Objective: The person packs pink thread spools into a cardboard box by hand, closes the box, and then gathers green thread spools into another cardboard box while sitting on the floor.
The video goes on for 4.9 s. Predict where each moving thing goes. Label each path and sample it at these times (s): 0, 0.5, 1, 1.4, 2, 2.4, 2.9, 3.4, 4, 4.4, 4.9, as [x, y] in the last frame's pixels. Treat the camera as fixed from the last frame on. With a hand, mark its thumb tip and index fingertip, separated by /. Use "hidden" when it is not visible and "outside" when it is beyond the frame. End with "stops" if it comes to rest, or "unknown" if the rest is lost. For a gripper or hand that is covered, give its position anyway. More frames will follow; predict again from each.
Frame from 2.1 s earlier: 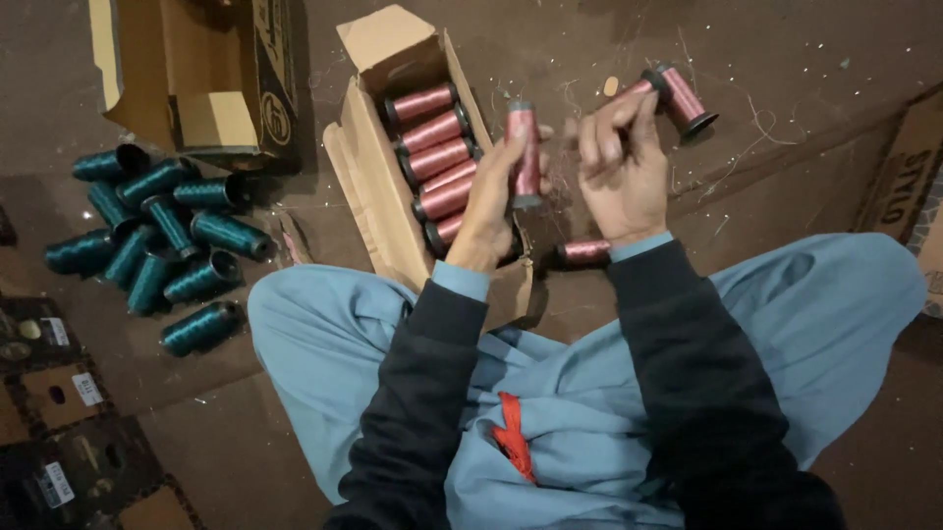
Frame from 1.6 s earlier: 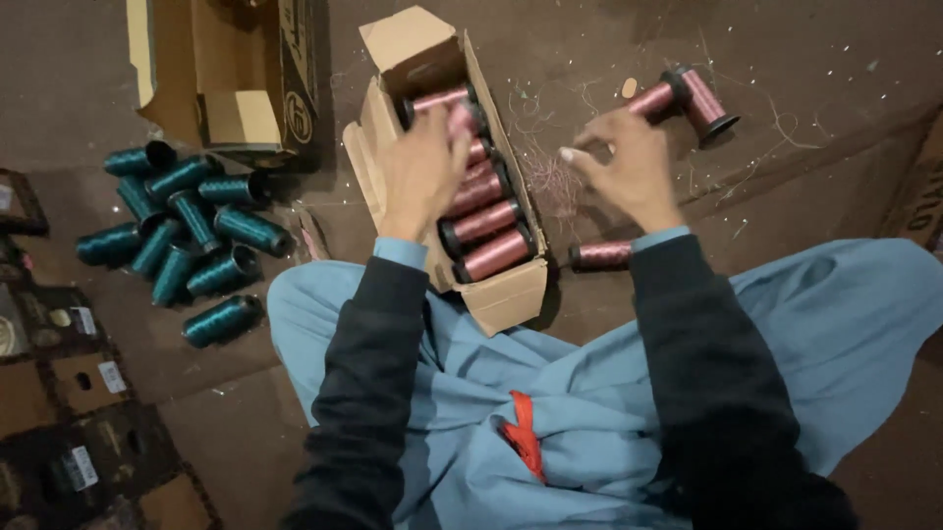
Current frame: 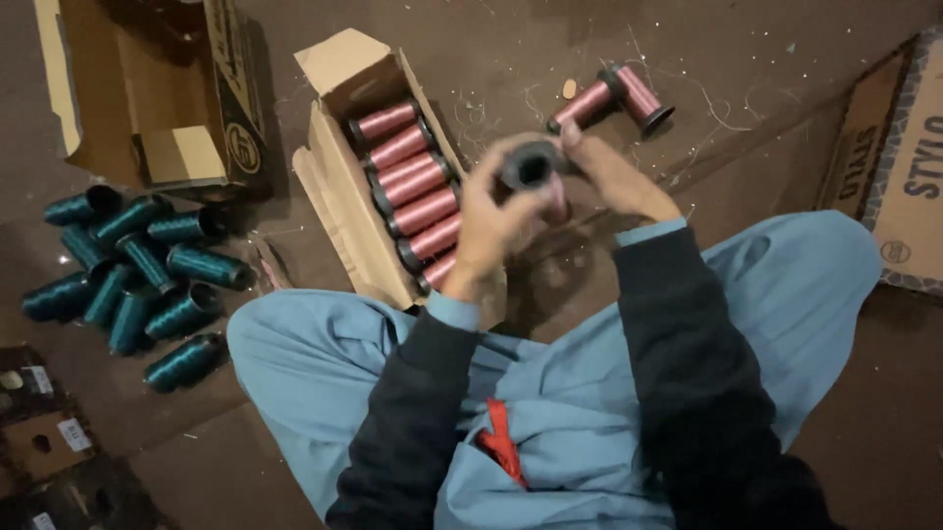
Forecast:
pink thread spool: [536, 177] [443, 170] [461, 160] [368, 129] [398, 154] [420, 152] [407, 159] stops
pink thread spool: [584, 103] [584, 103] [584, 103] [584, 103] [584, 103] [584, 103] [594, 96] [532, 123] [431, 168] [416, 191] [345, 147]
left hand: [559, 195]/[540, 136] [424, 140]/[449, 132] [490, 145]/[460, 146] [393, 99]/[393, 107] [410, 158]/[413, 120] [414, 163]/[419, 138] [596, 98]/[599, 73] [550, 115]/[557, 92] [445, 133]/[427, 128] [401, 157]/[411, 168] [379, 120]/[335, 119]
right hand: [531, 141]/[516, 155] [574, 110]/[549, 141] [498, 176]/[511, 201] [528, 176]/[542, 215] [513, 172]/[519, 175] [525, 190]/[535, 186] [575, 208]/[578, 206] [554, 140]/[573, 40] [537, 132]/[529, 173] [508, 154]/[500, 180] [457, 243]/[459, 258]

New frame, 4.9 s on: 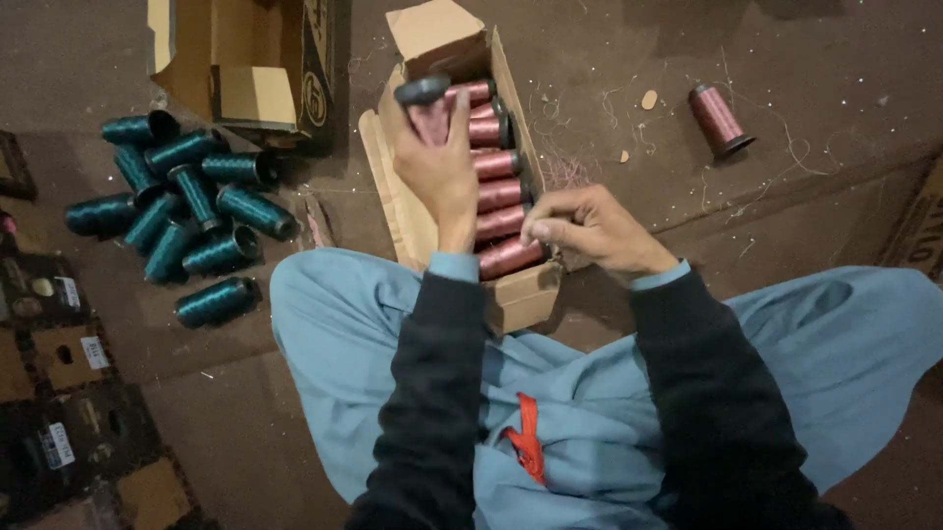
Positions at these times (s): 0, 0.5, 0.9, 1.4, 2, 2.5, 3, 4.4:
pink thread spool: [429, 115] [455, 69] [478, 115] [470, 124] [481, 122] [464, 130] [464, 130] hidden
pink thread spool: [718, 121] [718, 121] [718, 121] [718, 121] [718, 121] [718, 121] [744, 130] [532, 101]
left hand: [465, 95]/[419, 85] [471, 58]/[452, 42] [478, 106]/[465, 105] [475, 129]/[451, 124] [483, 123]/[476, 76] [590, 155]/[595, 155] [691, 151]/[720, 127] [537, 110]/[516, 77]
right hand: [529, 231]/[524, 247] [564, 194]/[565, 193] [554, 194]/[568, 198] [565, 195]/[578, 191] [583, 189]/[582, 198] [591, 214]/[599, 212] [654, 212]/[677, 187] [590, 158]/[576, 190]

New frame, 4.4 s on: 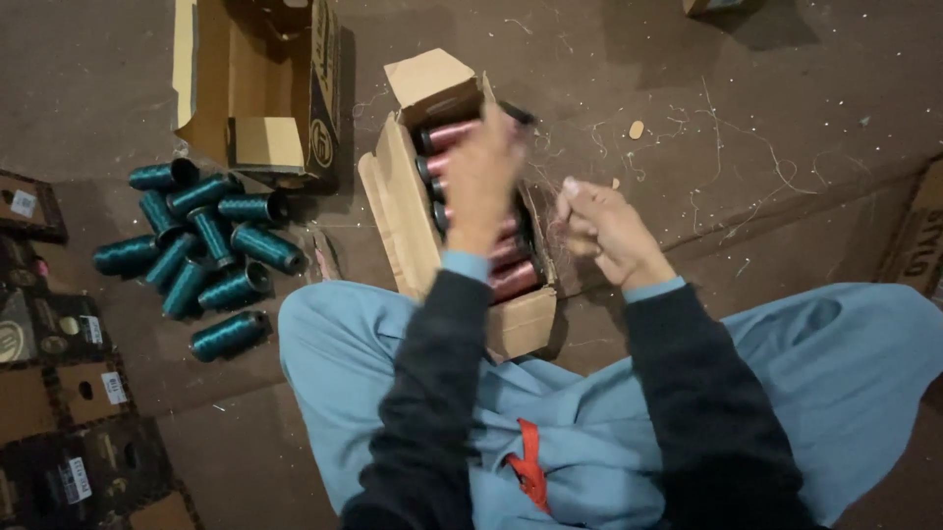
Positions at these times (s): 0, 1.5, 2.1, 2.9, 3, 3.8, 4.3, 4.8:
cardboard box with stone-pattern border: [463, 209] [466, 204] [466, 208] [478, 209] [477, 209] [475, 202] [447, 201] [264, 279]
left hand: [518, 142]/[496, 113] [426, 122]/[397, 91] [377, 60]/[381, 26] [485, 94]/[472, 80] [476, 85]/[462, 66] [471, 218]/[442, 217] [441, 226]/[413, 209] [242, 320]/[222, 290]
right hand: [568, 184]/[557, 214] [510, 262]/[516, 190] [524, 266]/[532, 196] [539, 290]/[520, 204] [515, 308]/[529, 205] [513, 232]/[529, 209] [489, 243]/[487, 218] [325, 337]/[322, 266]

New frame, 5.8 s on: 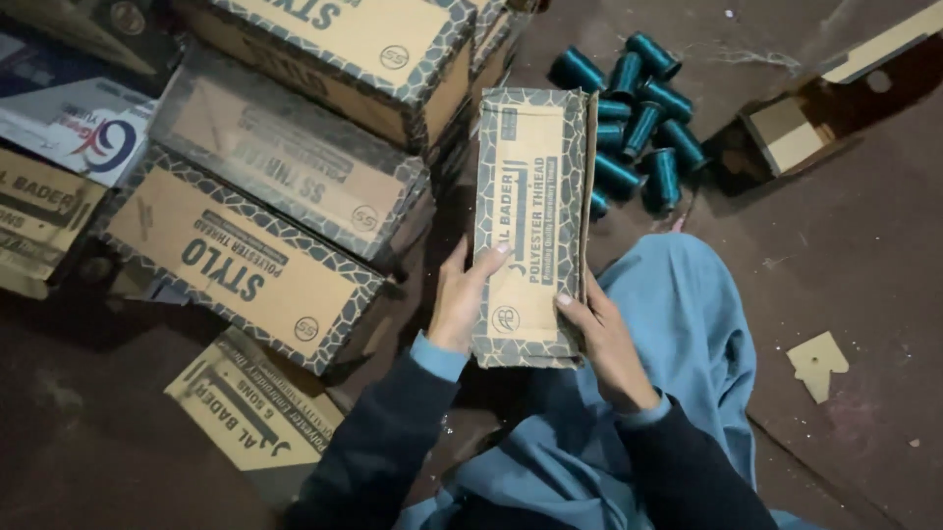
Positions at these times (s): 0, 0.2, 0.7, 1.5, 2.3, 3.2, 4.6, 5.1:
cardboard box with stone-pattern border: [532, 228] [506, 234] [481, 245] [462, 247] stops
cardboard box with yellow-brown interior: [832, 106] [832, 106] [832, 106] [832, 106] [831, 99] [749, 228] [772, 262] [759, 263]
left hand: [524, 251]/[495, 221] [480, 245]/[457, 230] [454, 258]/[433, 239] [577, 208]/[578, 163] [748, 97]/[724, 121] [728, 256]/[752, 190] [777, 170]/[808, 152] [797, 167]/[815, 160]
right hand: [546, 295]/[556, 246] [523, 290]/[541, 256] [487, 305]/[512, 267] [587, 206]/[580, 169] [741, 151]/[768, 107] [694, 326]/[697, 282] [744, 361]/[753, 327] [720, 360]/[735, 323]

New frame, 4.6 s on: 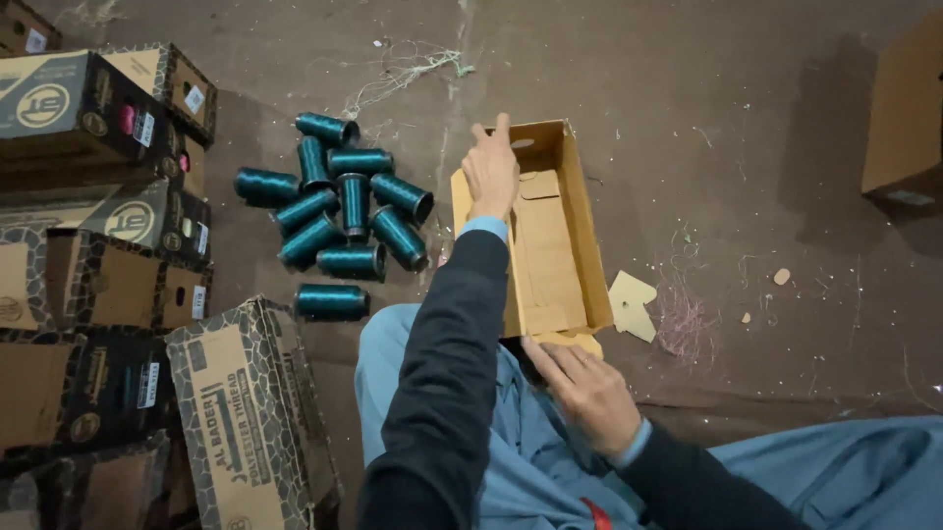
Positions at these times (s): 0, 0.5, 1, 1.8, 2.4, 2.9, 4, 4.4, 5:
cardboard box with yellow-brown interior: [542, 236] [545, 233] [570, 189] [586, 235] [575, 230] [601, 237] [621, 226] stops
green thread spool: [327, 128] [327, 128] [327, 128] [327, 128] [327, 128] [327, 128] [311, 118] [339, 152] [472, 195]
green thread spool: [401, 196] [401, 196] [401, 196] [401, 196] [401, 196] [401, 196] [382, 181] [424, 204] [503, 248]
green thread spool: [312, 162] [312, 162] [312, 162] [312, 162] [312, 162] [312, 162] [304, 150] [337, 184] [451, 224]
green thread spool: [354, 206] [354, 206] [354, 206] [354, 206] [354, 206] [354, 206] [359, 207] [382, 248] [426, 288]
green thread spool: [398, 237] [398, 237] [398, 237] [398, 237] [398, 237] [398, 237] [398, 237] [405, 244] [457, 287]
green thread spool: [267, 185] [267, 185] [267, 185] [267, 185] [267, 185] [267, 185] [249, 176] [288, 199] [414, 204]
green thread spool: [309, 241] [309, 241] [309, 241] [309, 241] [309, 241] [309, 241] [306, 255] [320, 284] [341, 282]
green thread spool: [351, 262] [351, 262] [351, 262] [351, 262] [351, 262] [351, 262] [351, 262] [380, 295] [368, 309]
green thread spool: [332, 302] [332, 302] [332, 302] [332, 302] [332, 302] [332, 302] [325, 323] [322, 331] [328, 368]
left hand: [492, 154]/[502, 127] [508, 141]/[520, 124] [449, 208]/[447, 202] [645, 369]/[636, 356] [598, 337]/[594, 329] [604, 336]/[588, 327] [295, 147]/[274, 154] [324, 185]/[318, 198] [447, 228]/[439, 224]
right hand: [543, 373]/[527, 339] [545, 365]/[535, 323] [654, 199]/[714, 173] [612, 184]/[585, 141] [593, 206]/[582, 178] [578, 212]/[577, 172] [306, 161]/[292, 128] [344, 204]/[327, 169] [439, 247]/[452, 205]

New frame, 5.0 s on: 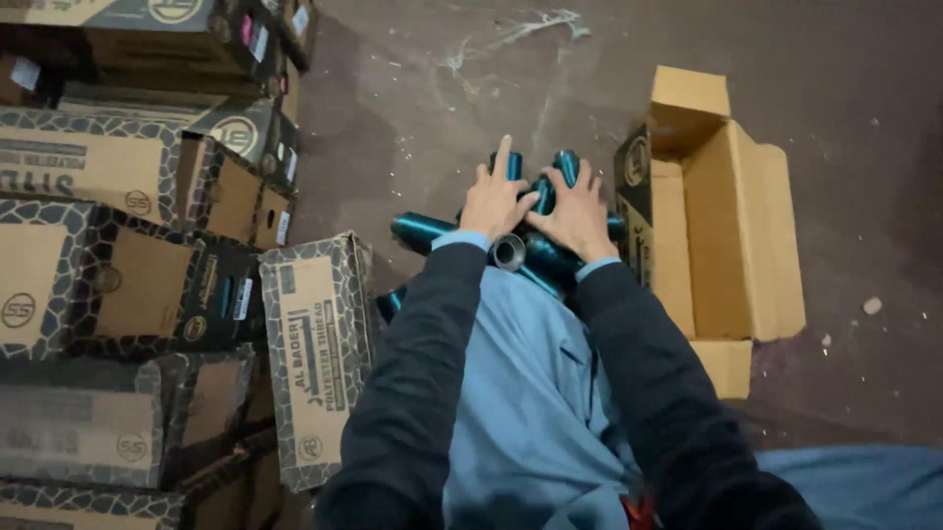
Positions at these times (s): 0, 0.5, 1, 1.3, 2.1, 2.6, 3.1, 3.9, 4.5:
cardboard box with yellow-brown interior: [704, 236] [704, 236] [704, 236] [704, 236] [704, 236] [704, 236] [704, 236] [711, 238] [720, 216]
green thread spool: [567, 166] [591, 182] [596, 178] [612, 198] [703, 241] [707, 252] [682, 211] [693, 274] [667, 273]
green thread spool: [613, 227] [628, 252] stops
green thread spool: [542, 193] [558, 202] hidden hidden [559, 209] stops
green thread spool: [508, 253] [537, 254] [493, 247] stops
green thread spool: [553, 258] [573, 278] [602, 289] [602, 289] [602, 289] [602, 289] [602, 289] hidden hidden
green thread spool: [505, 166] [527, 168] [526, 183] stops
left hand: [536, 196]/[525, 191] [550, 204]/[541, 191] [565, 207]/[587, 159] [588, 213]/[594, 135] [592, 212]/[607, 219] [594, 246]/[614, 272] [659, 188]/[642, 202] [662, 176]/[627, 189] [657, 140]/[649, 138]
right hand: [527, 214]/[546, 174] [544, 219]/[568, 181] [570, 207]/[584, 172] [599, 213]/[624, 162] [687, 235]/[662, 234] [691, 234]/[666, 251] [651, 203]/[661, 202] [684, 292]/[700, 257] [684, 300]/[694, 280]

